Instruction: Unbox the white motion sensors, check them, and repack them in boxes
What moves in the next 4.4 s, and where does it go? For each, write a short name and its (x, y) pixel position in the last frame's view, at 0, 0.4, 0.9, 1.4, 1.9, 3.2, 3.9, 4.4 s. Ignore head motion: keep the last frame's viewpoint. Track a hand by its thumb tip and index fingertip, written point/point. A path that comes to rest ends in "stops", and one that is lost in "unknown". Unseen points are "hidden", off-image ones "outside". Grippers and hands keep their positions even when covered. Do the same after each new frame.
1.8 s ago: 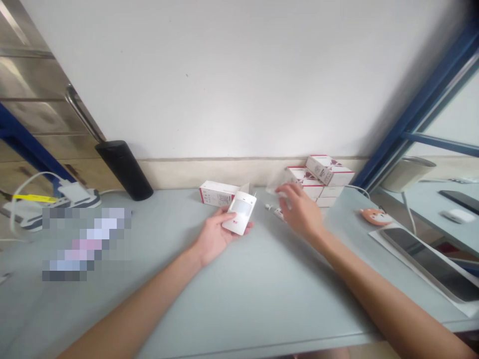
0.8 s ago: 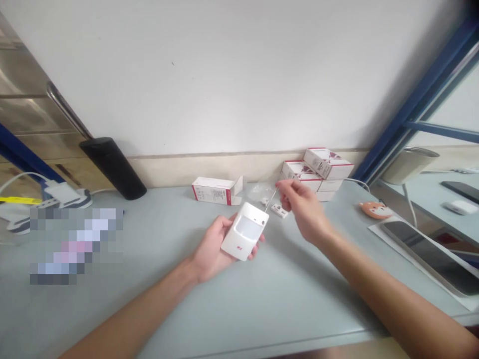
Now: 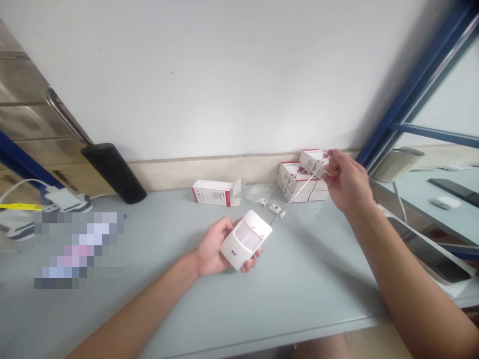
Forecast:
white motion sensor: (246, 240) (246, 235) (244, 242) (243, 240) (241, 237) (228, 219) (232, 223) (234, 224)
clear plastic bag: (258, 192) (258, 192) (258, 192) (258, 192) (258, 192) (264, 176) (262, 181) (257, 188)
left hand: (239, 228)/(255, 234) (239, 225)/(256, 236) (234, 233)/(251, 228) (234, 232)/(250, 225) (233, 228)/(247, 223) (221, 215)/(235, 209) (223, 217)/(240, 215) (224, 217)/(243, 217)
right hand: (329, 149)/(330, 158) (348, 143)/(348, 151) (340, 145)/(340, 167) (325, 154)/(328, 156) (301, 177)/(309, 177) (273, 194)/(266, 180) (290, 182)/(286, 168) (282, 187)/(275, 175)

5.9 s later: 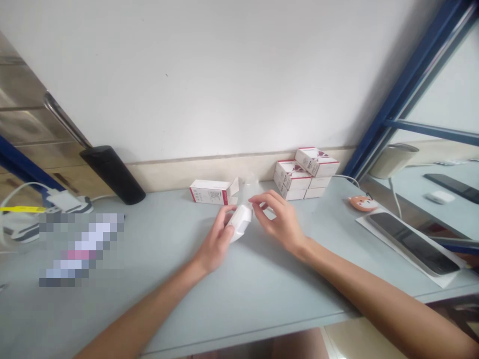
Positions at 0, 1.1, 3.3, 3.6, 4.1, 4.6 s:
white motion sensor: (239, 221) (236, 217) (241, 211) (241, 209) (241, 213) (241, 214)
clear plastic bag: (251, 193) (245, 186) (241, 203) (241, 206) (241, 210) (241, 211)
left hand: (235, 223)/(237, 210) (231, 208)/(237, 206) (240, 217)/(234, 198) (243, 220)/(235, 199) (247, 227)/(238, 207) (250, 233)/(243, 212)
right hand: (258, 206)/(250, 205) (246, 208)/(242, 207) (242, 237)/(241, 219) (246, 219)/(243, 213) (246, 226)/(241, 220) (247, 230)/(239, 219)

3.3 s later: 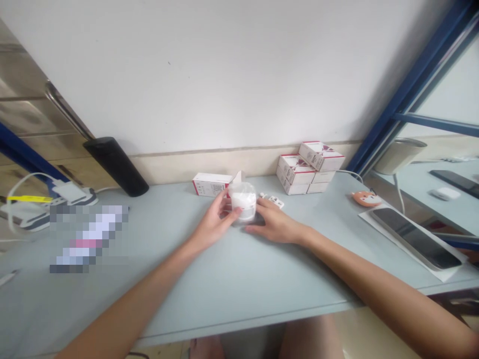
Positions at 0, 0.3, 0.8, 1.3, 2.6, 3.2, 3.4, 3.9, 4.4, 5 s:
white motion sensor: (243, 203) (244, 202) (244, 206) (244, 207) (240, 206) (235, 201) (230, 196) (228, 195) (234, 200) (238, 199)
clear plastic bag: (243, 196) (244, 199) (244, 203) (244, 204) (240, 204) (235, 200) (232, 196) (231, 195) (236, 200) (239, 199)
left hand: (242, 209)/(237, 191) (246, 213)/(237, 192) (250, 219)/(240, 200) (252, 225)/(245, 205) (246, 216)/(238, 198) (226, 196)/(229, 191) (224, 194)/(227, 189) (227, 197)/(225, 185) (236, 205)/(225, 185) (233, 210)/(233, 193)
right hand: (244, 229)/(243, 212) (248, 212)/(246, 206) (249, 219)/(244, 212) (250, 222)/(242, 212) (247, 229)/(241, 208) (249, 205)/(251, 208) (253, 196)/(255, 199) (254, 206)/(251, 200) (253, 197)/(253, 200) (257, 197)/(258, 195)

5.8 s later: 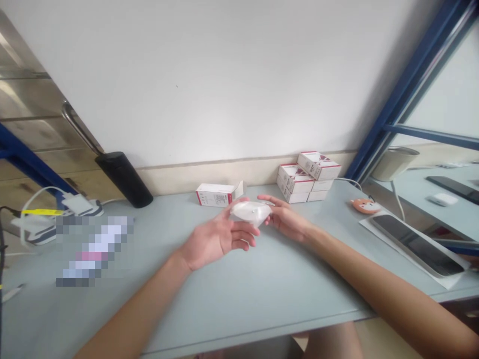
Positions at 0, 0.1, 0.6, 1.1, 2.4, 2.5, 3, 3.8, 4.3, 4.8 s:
white motion sensor: (250, 212) (250, 210) (236, 215) (241, 209) (248, 185) (247, 185) (235, 189) (242, 196) hidden hidden
clear plastic bag: (251, 212) (250, 210) (237, 215) (240, 207) (247, 181) (245, 181) (233, 185) (241, 194) (244, 200) (234, 194)
white and red sensor box: (216, 195) (216, 195) (216, 195) (219, 188) (244, 216) (244, 216) (243, 219) (245, 218) (244, 218) (235, 206)
left hand: (236, 219)/(250, 203) (242, 220)/(248, 205) (223, 199)/(233, 212) (224, 184)/(227, 200) (256, 210)/(238, 202) (254, 210)/(236, 203) (246, 211)/(231, 204) (248, 211)/(233, 200) (249, 214)/(237, 203) (238, 205)/(221, 195)
right hand: (262, 210)/(258, 199) (263, 211)/(259, 200) (256, 221)/(249, 203) (253, 228)/(250, 200) (265, 200)/(273, 198) (264, 200)/(269, 200) (262, 207)/(255, 200) (262, 210)/(253, 194) (262, 216)/(251, 203) (268, 209)/(264, 201)

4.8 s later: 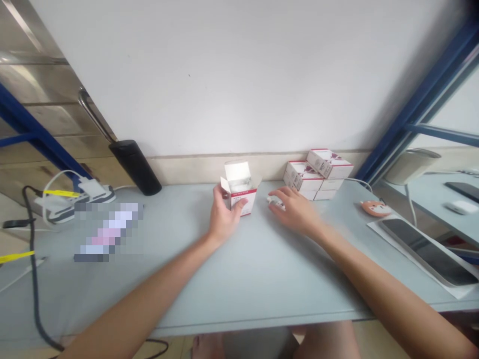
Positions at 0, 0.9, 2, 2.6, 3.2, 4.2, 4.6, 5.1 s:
white and red sensor box: (242, 198) (257, 200) (263, 202) (256, 204) (255, 202) (246, 205) (245, 204) (253, 201)
white mounting bracket: (281, 208) (281, 208) (281, 208) (281, 208) (281, 208) (281, 208) (282, 207) (259, 201)
left hand: (244, 198)/(227, 187) (257, 211)/(245, 190) (257, 214)/(258, 196) (261, 214)/(249, 189) (260, 213)/(242, 189) (249, 204)/(229, 188) (248, 203)/(222, 176) (259, 215)/(239, 185)
right hand: (273, 204)/(270, 196) (279, 198)/(267, 198) (277, 202)/(262, 191) (272, 205)/(265, 199) (272, 204)/(263, 199) (289, 192)/(285, 176) (282, 210)/(280, 200) (275, 210)/(267, 204)

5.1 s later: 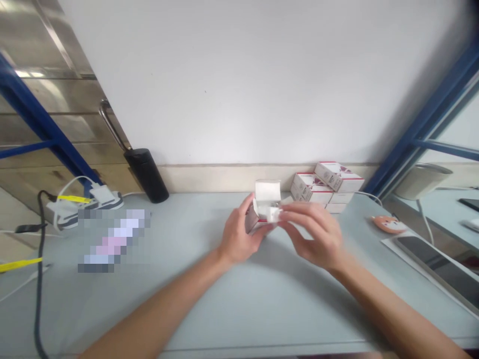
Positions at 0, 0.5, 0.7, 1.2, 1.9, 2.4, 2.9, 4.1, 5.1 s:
white and red sensor box: (264, 213) (271, 220) (271, 218) (266, 216) (274, 227) (274, 227) (258, 212) (229, 198) (231, 199)
white and red sensor box: (312, 187) (312, 187) (312, 187) (312, 187) (312, 187) (312, 187) (312, 187) (308, 188) (272, 220)
left hand: (270, 228)/(251, 196) (275, 233)/(261, 204) (275, 232)/(260, 203) (263, 224)/(263, 205) (270, 230)/(258, 207) (270, 229)/(267, 205) (245, 203)/(239, 199) (233, 212)/(237, 196) (277, 230)/(267, 200)
right hand: (288, 223)/(282, 217) (283, 224)/(279, 222) (287, 222)/(277, 223) (293, 210)/(287, 193) (282, 219)/(287, 207) (286, 214)/(285, 216) (269, 233)/(270, 200) (310, 203)/(305, 187) (284, 216)/(279, 203)

